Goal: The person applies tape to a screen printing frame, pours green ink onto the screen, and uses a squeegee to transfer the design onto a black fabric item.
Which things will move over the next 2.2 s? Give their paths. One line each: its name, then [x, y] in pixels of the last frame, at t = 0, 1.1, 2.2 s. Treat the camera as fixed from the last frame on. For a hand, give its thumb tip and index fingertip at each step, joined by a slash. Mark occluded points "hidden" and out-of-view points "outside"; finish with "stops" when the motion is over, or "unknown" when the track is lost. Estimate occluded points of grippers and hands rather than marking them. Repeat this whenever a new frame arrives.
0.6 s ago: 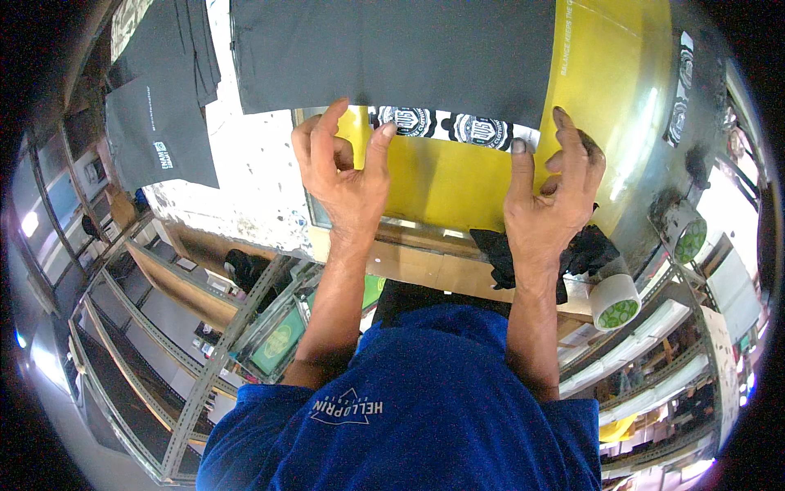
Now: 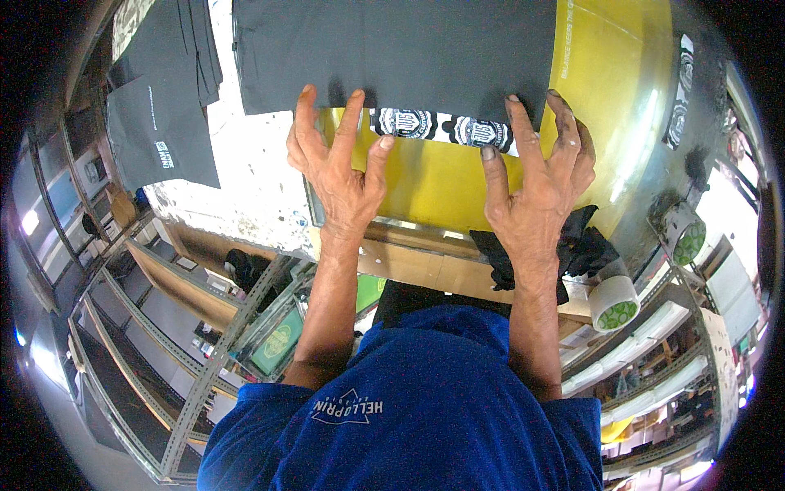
black fabric sheet: [397, 56] [395, 55] [420, 58]
left hand: [394, 137]/[363, 99] [383, 126]/[336, 125] [405, 142]/[368, 86]
right hand: [494, 151]/[510, 104] [501, 140]/[571, 103] [536, 153]/[554, 119]

